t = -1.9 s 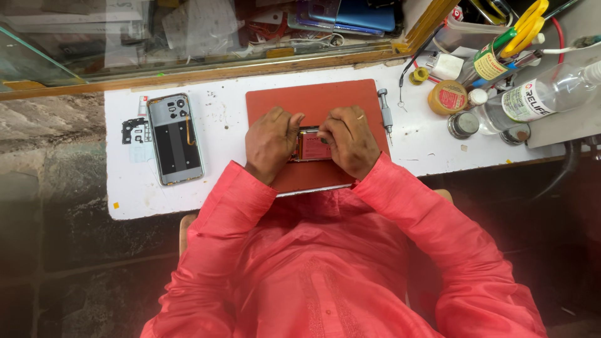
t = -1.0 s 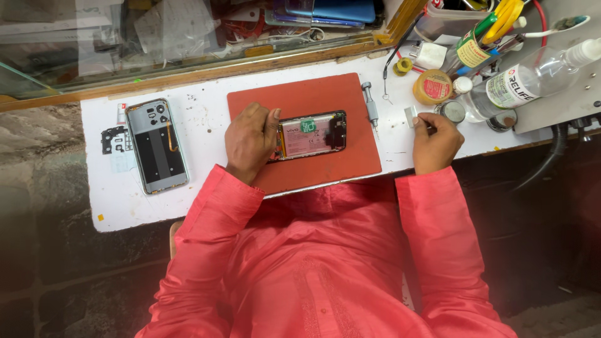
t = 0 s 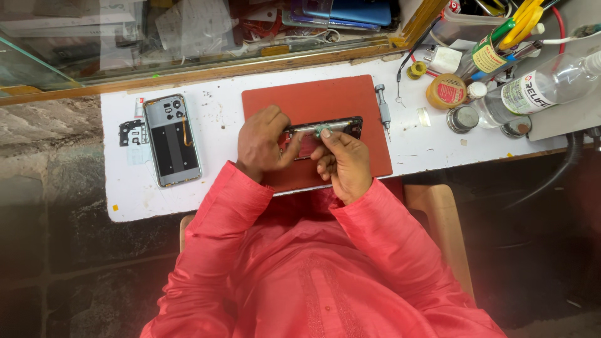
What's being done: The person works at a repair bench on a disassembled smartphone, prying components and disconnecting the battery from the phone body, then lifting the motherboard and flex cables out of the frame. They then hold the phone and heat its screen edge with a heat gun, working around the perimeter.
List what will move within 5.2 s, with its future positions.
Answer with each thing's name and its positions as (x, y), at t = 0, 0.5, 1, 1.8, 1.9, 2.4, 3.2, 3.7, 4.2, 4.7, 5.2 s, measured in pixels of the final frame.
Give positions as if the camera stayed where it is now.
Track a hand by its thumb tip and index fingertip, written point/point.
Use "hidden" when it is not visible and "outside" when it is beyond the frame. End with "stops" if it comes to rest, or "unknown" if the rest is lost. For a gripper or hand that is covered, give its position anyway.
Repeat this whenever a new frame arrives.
opened smartphone body: (315, 139) (273, 165) (255, 170) (242, 158) (242, 160) (217, 156) (187, 149) (191, 146) (192, 144) (188, 144) (208, 126)
phone battery with green tab: (313, 140) (252, 179) (210, 194) (190, 179) (189, 182) (165, 169) (124, 155) (148, 152) (152, 151) (158, 148) (177, 176)
left hand: (301, 132)/(287, 129) (267, 157)/(274, 142) (264, 148)/(262, 148) (254, 134)/(259, 137) (256, 137)/(258, 140) (235, 127)/(205, 166) (203, 117)/(211, 132) (207, 115)/(217, 125) (209, 114)/(218, 121) (203, 111)/(212, 116) (212, 84)/(219, 89)
right hand: (331, 134)/(323, 142) (293, 154)/(285, 163) (271, 161)/(263, 171) (254, 148)/(240, 160) (254, 149)/(242, 163) (237, 148)/(223, 165) (208, 139)/(194, 159) (215, 142)/(203, 161) (215, 147)/(200, 165) (210, 146)/(196, 166) (219, 193)/(211, 204)

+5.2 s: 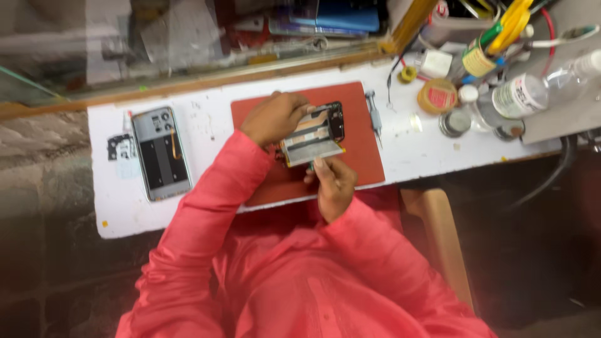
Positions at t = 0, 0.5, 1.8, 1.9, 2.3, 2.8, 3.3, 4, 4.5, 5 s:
opened smartphone body: (306, 128) (319, 112) (299, 105) (290, 105) (291, 105) (299, 106) (288, 112) stops
phone battery with green tab: (313, 151) (339, 153) (364, 175) (365, 160) (375, 148) (374, 149) (372, 151) (375, 151) stops
left hand: (310, 106)/(308, 107) (326, 77)/(324, 96) (311, 73)/(308, 77) (301, 74)/(298, 78) (300, 77)/(293, 79) (312, 85)/(299, 77) (363, 189)/(356, 156) (364, 188)/(353, 154) (368, 183)/(357, 153) (376, 177)/(355, 148)
right hand: (318, 163)/(310, 170) (345, 167)/(347, 180) (365, 193)/(378, 187) (381, 172)/(378, 171) (416, 158)/(397, 130) (364, 179)/(382, 138) (368, 168)/(387, 143) (372, 176)/(390, 144) (381, 165)/(397, 137) (398, 158)/(406, 126)

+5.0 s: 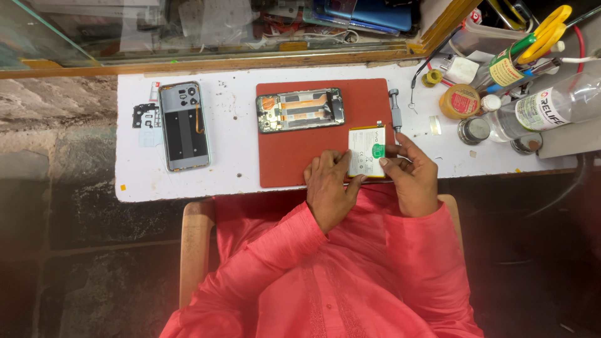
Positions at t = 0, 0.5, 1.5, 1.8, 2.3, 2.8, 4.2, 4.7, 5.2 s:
opened smartphone body: (300, 111) (300, 111) (300, 111) (300, 111) (300, 111) (291, 119) (314, 157) stops
phone battery with green tab: (367, 152) (248, 117) (157, 103) (157, 102) (165, 111) stops
left hand: (363, 177)/(349, 150) (232, 137)/(210, 116) (199, 161)/(133, 145) (196, 163)/(132, 146) (201, 165)/(132, 148) (263, 162)/(220, 118) (283, 188)/(266, 131) stops
right hand: (385, 163)/(397, 137) (270, 130)/(285, 110) (162, 100)/(178, 85) (162, 101)/(172, 79) (262, 114)/(262, 88) (321, 145)/(327, 86) (362, 161)/(355, 151) (368, 169)/(357, 153) (295, 201)/(306, 167)

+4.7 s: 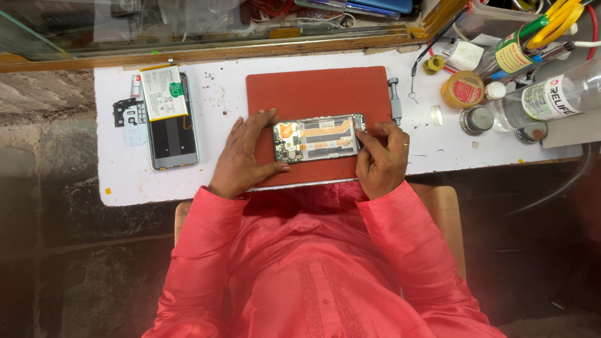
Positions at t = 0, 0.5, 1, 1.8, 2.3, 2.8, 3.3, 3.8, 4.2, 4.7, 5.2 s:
left hand: (289, 169)/(271, 112) (291, 171)/(272, 114) (291, 172)/(275, 116) (291, 171)/(277, 116) (292, 172)/(279, 117) (291, 172)/(280, 122) stops
right hand: (371, 148)/(360, 132) (301, 181)/(310, 147) (332, 170)/(339, 147) (338, 166)/(346, 147) (336, 151)/(328, 149) (396, 130)/(393, 123) (328, 158)/(324, 155) (315, 144)/(309, 146) (313, 141)/(309, 146) stops

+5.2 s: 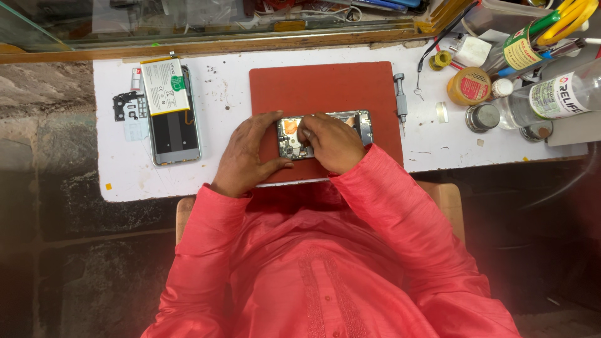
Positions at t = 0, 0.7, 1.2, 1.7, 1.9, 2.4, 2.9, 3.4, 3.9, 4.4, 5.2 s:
opened smartphone body: (324, 135) (326, 135) (327, 135) (327, 135) (329, 133) (334, 129) (361, 86) (350, 84) (346, 84) (345, 81) (337, 80)
small thin metal blade: (441, 112) (441, 112) (441, 112) (441, 112) (441, 112) (441, 112) (441, 112) (441, 112) (441, 112) (430, 166) (337, 96)
right hand: (306, 132)/(306, 139) (314, 150)/(304, 140) (316, 150)/(309, 140) (320, 148)/(311, 141) (323, 147)/(314, 141) (364, 151)/(363, 108) (368, 121)/(380, 92) (379, 124)/(396, 98) (441, 153)/(461, 132) (450, 183)/(454, 176) (367, 102)/(363, 92)

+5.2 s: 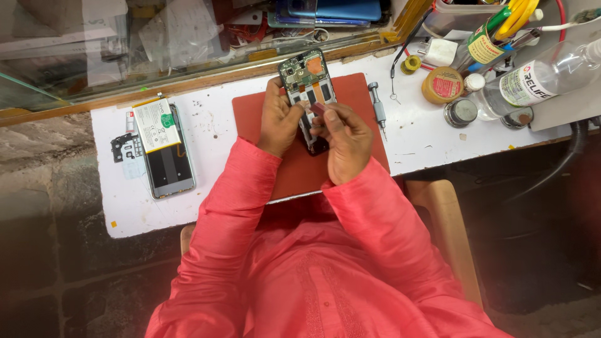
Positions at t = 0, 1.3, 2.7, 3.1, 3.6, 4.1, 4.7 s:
small thin metal blade: (317, 110) (311, 99) stops
right hand: (333, 114)/(329, 107) (319, 106)/(318, 92) (313, 107)/(313, 94) (314, 107)/(314, 95) (315, 109)/(314, 95) (315, 110)/(313, 97) (316, 114)/(315, 99)

